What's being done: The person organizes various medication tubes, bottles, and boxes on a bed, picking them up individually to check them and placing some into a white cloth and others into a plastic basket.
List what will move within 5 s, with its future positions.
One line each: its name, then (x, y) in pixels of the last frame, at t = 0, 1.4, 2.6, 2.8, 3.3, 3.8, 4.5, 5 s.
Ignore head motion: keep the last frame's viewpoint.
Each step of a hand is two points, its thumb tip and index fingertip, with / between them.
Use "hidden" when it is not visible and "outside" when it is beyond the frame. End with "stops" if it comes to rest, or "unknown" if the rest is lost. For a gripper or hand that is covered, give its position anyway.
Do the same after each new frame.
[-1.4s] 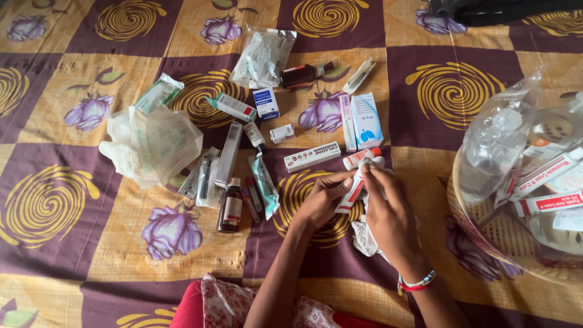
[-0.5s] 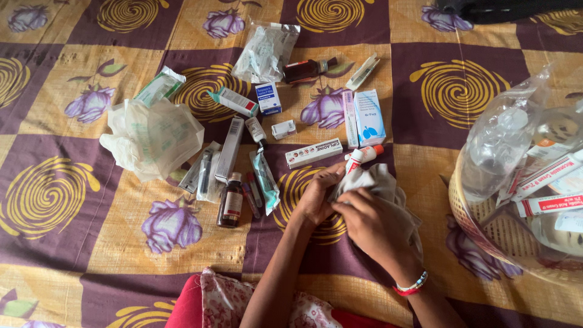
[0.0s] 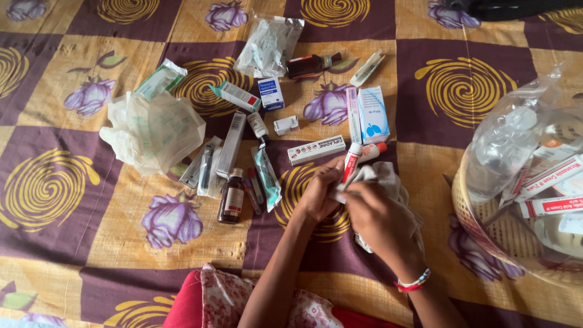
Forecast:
small red and white ointment tube: (350, 167) (359, 188) (363, 185) (363, 185) (350, 172) (347, 174) (351, 185) (365, 191)
white cloth: (387, 189) (375, 225) (380, 222) (376, 222) (382, 187) (381, 187) (366, 225) (370, 228)
left hand: (344, 168)/(357, 159) (359, 175)/(370, 184) (362, 176)/(374, 178) (362, 175)/(370, 185) (343, 166)/(355, 166) (343, 167)/(355, 167) (352, 175)/(353, 157) (370, 189)/(376, 168)
right hand: (348, 201)/(343, 195) (376, 176)/(378, 166) (379, 182)/(379, 168) (377, 179)/(385, 167) (353, 204)/(342, 192) (350, 198)/(341, 190) (367, 185)/(366, 177) (378, 183)/(377, 161)

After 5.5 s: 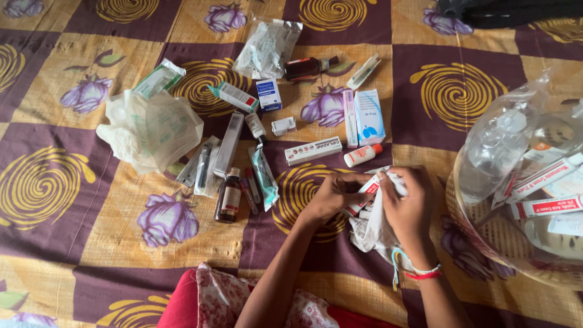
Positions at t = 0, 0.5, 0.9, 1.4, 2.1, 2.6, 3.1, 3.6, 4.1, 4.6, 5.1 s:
small red and white ointment tube: (366, 190) (363, 182) (359, 169) (355, 163) (357, 180) (461, 199) (455, 198) (459, 197) hidden hidden hidden
white cloth: (373, 223) (374, 216) (380, 192) (383, 185) (388, 196) (391, 188) (400, 191) (398, 189) stops
left hand: (368, 198)/(375, 179) (359, 180)/(371, 164) (347, 176)/(365, 158) (343, 168)/(356, 153) (368, 178)/(374, 158) (538, 205)/(545, 184) (495, 198)/(496, 194) (506, 206)/(510, 196) (552, 185)/(560, 179) (538, 210)/(549, 182) (528, 200)/(536, 183)
right hand: (380, 176)/(388, 172) (401, 175)/(402, 156) (353, 211)/(343, 201) (352, 200)/(345, 191) (354, 207)/(351, 196) (355, 217)/(364, 208) (357, 221)/(369, 215) (358, 221)/(369, 210) (359, 216)/(369, 207) stops

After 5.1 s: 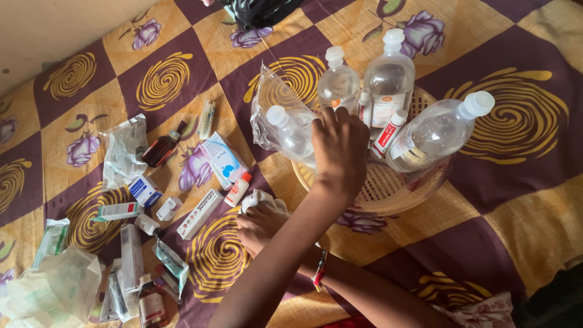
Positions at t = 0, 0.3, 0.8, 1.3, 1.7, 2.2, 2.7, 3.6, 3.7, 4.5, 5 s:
white cloth: (262, 203) (257, 203) (260, 242) (254, 273) (245, 255) (248, 263) (246, 281) (249, 278) (249, 275) (237, 273) (241, 275)
white Cipladine box: (200, 214) (200, 214) (200, 214) (199, 214) (245, 208) (253, 208) (234, 218) (232, 222) (237, 235) (219, 241) (225, 238)
left hand: (349, 147)/(343, 131) (343, 141)/(337, 117) (137, 237)/(132, 234) (202, 225)/(186, 219) (250, 227)/(223, 207) (251, 218)/(253, 199) (231, 218)/(242, 211) (232, 217)/(249, 210) (233, 219)/(251, 207) (229, 220)/(244, 217) (234, 221)/(247, 213)
right hand: (245, 253)/(251, 239) (245, 248)/(242, 233) (236, 242)/(229, 237) (234, 242)/(228, 236) (243, 212)/(245, 206) (245, 216)/(235, 211) (229, 247)/(214, 236) (234, 252)/(223, 248) (235, 234)/(224, 231) (227, 225)/(212, 219) (229, 232)/(210, 222)

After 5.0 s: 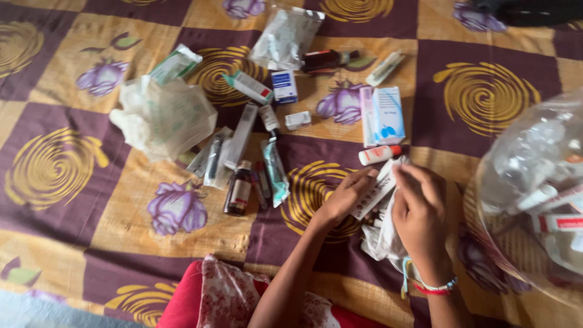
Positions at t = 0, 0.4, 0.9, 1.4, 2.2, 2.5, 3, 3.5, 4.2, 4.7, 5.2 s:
white cloth: (383, 234) (402, 203) (372, 238) (384, 220) (395, 245) (395, 235) (412, 208) (415, 208) (415, 214) (391, 232) (385, 237)
white Cipladine box: (376, 189) (362, 167) (348, 170) stops
white gel tube with dark red panel: (200, 159) (200, 159) (200, 159) (233, 123) (394, 191) (377, 183) (370, 179) (378, 171) (374, 180) (381, 198) (379, 200)
left hand: (371, 175)/(382, 176) (352, 161)/(362, 162) (302, 152)/(303, 141) (253, 150)/(247, 140) (382, 218)/(402, 187) (366, 179)/(385, 177) (358, 168)/(377, 173) (359, 165)/(384, 171) (357, 170)/(385, 173) (377, 187)/(390, 178) (374, 187)/(385, 178)
right hand: (396, 189)/(390, 169) (366, 207)/(359, 195) (381, 194)/(379, 183) (405, 187)/(404, 174) (405, 206)/(398, 186) (385, 213)/(379, 199) (378, 217)/(373, 204) (369, 210)/(361, 197) (358, 213)/(350, 202) (412, 201)/(416, 189) (386, 196)/(391, 176)

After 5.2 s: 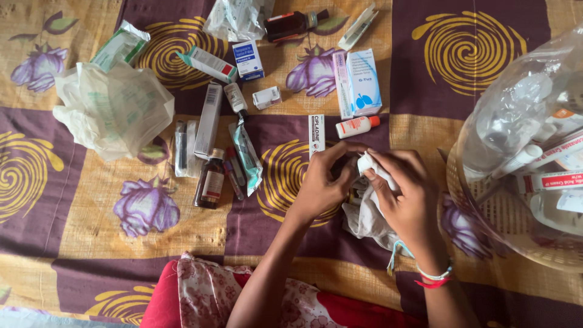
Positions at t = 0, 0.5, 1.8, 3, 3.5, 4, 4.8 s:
white cloth: (367, 214) (369, 211) (366, 212) (379, 181) (365, 212) (406, 189) (418, 216)
white gel tube with dark red panel: (360, 175) (362, 172) (355, 178) (329, 154) (364, 173) (359, 118) hidden
left hand: (354, 162)/(366, 151) (352, 169)/(365, 155) (359, 151)/(372, 165) (318, 124)/(348, 129) (358, 151)/(377, 156) (309, 123)/(303, 107) outside
right hand: (367, 170)/(371, 148) (373, 172)/(377, 154) (378, 171)/(374, 158) (339, 197)/(334, 192) (375, 179)/(371, 165) (358, 190)/(356, 182) (360, 199)/(359, 190)

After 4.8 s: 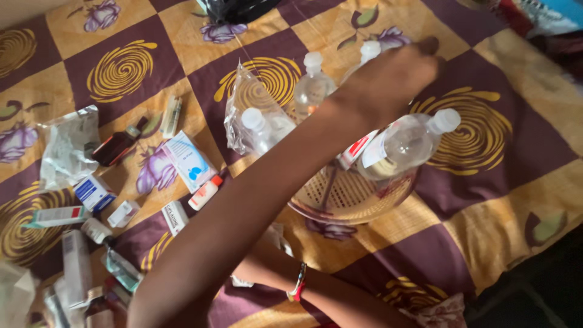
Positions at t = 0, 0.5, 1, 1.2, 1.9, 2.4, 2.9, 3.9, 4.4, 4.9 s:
left hand: (413, 84)/(442, 62) (423, 92)/(434, 84) (426, 100)/(431, 100) (409, 93)/(419, 84) (380, 120)/(383, 118) (352, 104)/(367, 96) (344, 120)/(356, 108) (323, 123)/(326, 120) (331, 157)/(337, 143) (333, 160)/(332, 153)
right hand: (221, 261)/(216, 255) (222, 263)/(216, 256) (220, 267)/(215, 259) (216, 264)/(212, 256) (214, 260)/(210, 251) (216, 258)/(206, 248) (219, 255)/(211, 249) (221, 256)/(209, 246) stops

